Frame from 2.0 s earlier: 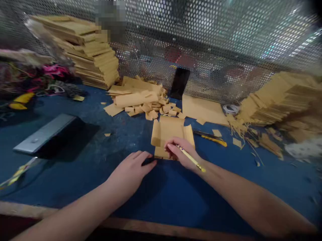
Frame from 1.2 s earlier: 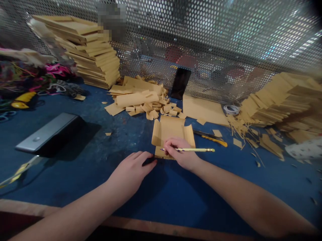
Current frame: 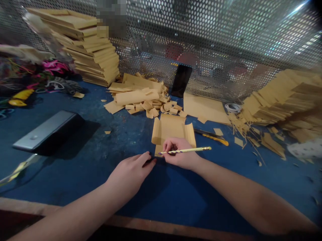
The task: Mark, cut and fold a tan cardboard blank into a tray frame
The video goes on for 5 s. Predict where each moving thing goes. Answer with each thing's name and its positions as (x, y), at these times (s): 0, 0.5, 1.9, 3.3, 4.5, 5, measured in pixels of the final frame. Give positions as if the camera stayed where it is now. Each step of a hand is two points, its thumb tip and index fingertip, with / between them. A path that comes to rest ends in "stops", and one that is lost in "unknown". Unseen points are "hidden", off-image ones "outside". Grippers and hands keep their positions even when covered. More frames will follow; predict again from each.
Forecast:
yellow pencil: (187, 151) (186, 151) (185, 151) (187, 144) (185, 147) (186, 146)

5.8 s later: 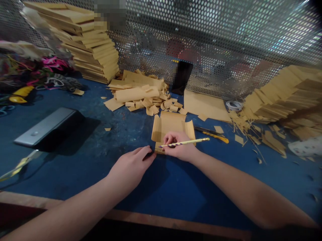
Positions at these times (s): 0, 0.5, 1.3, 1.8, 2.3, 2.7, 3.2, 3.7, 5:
yellow pencil: (186, 142) (185, 145) (210, 130) (221, 131) (220, 150) (221, 155) stops
clear plastic ruler: (159, 151) (159, 152) (175, 194) (178, 178) (182, 172) stops
left hand: (140, 161)/(155, 154) (141, 162)/(155, 155) (165, 175)/(168, 163) (179, 163)/(183, 150) (183, 160)/(188, 144) (185, 163)/(190, 143) (186, 163)/(189, 144) stops
right hand: (165, 149)/(170, 147) (165, 150)/(169, 149) (190, 127)/(193, 128) (204, 124)/(201, 130) (200, 155)/(202, 153) (200, 156)/(205, 157) stops

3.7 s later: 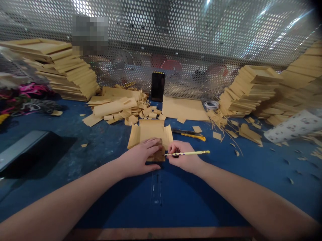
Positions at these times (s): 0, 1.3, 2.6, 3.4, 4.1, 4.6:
clear plastic ruler: (157, 175) (157, 175) (165, 168) stops
left hand: (159, 167)/(163, 147) (159, 168)/(162, 147) (158, 164)/(160, 165) stops

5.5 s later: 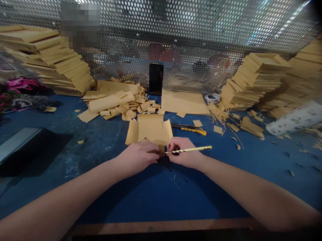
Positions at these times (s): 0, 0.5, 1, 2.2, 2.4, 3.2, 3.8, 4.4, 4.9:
yellow pencil: (189, 150) (189, 150) (193, 147) (194, 145) (193, 144) (193, 144) (191, 146) (188, 147) (191, 144)
clear plastic ruler: (165, 163) (164, 164) (164, 163) (157, 145) stops
left hand: (158, 160)/(161, 159) (158, 160)/(159, 160) (156, 162)/(156, 161) (154, 157)/(161, 153) stops
right hand: (171, 154)/(175, 154) (171, 154)/(175, 154) (173, 155)/(177, 154) (173, 151)/(176, 150) (173, 151)/(176, 150) (173, 151)/(175, 150) (171, 151)/(172, 149) (170, 152)/(173, 151) (173, 149)/(177, 148)

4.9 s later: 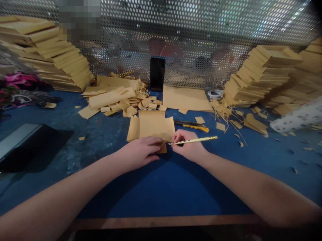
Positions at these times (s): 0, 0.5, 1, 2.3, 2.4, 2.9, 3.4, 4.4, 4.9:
yellow pencil: (194, 141) (202, 141) (202, 145) (159, 139) (158, 139) (158, 139) (158, 139) (157, 141) (157, 142)
clear plastic ruler: (157, 141) (153, 166) (152, 172) (143, 174) stops
left hand: (159, 158)/(163, 150) (151, 161)/(154, 154) (139, 186)/(147, 159) (132, 180)/(140, 158) stops
right hand: (175, 145)/(179, 145) (177, 141)/(181, 142) (175, 144)/(179, 144) (140, 145)/(142, 144) (140, 145)/(142, 145) (140, 146)/(141, 145) (140, 146)/(141, 144) (141, 148)/(144, 147) (142, 148)/(144, 147)

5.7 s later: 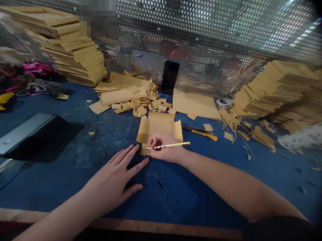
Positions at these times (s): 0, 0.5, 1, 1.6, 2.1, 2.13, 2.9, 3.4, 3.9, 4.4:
clear plastic ruler: (154, 177) (155, 178) (149, 182) (130, 195) (124, 192) stops
left hand: (141, 183)/(150, 160) (141, 182)/(150, 160) (140, 183)/(149, 162) (135, 178)/(140, 168) (132, 174)/(143, 158) stops

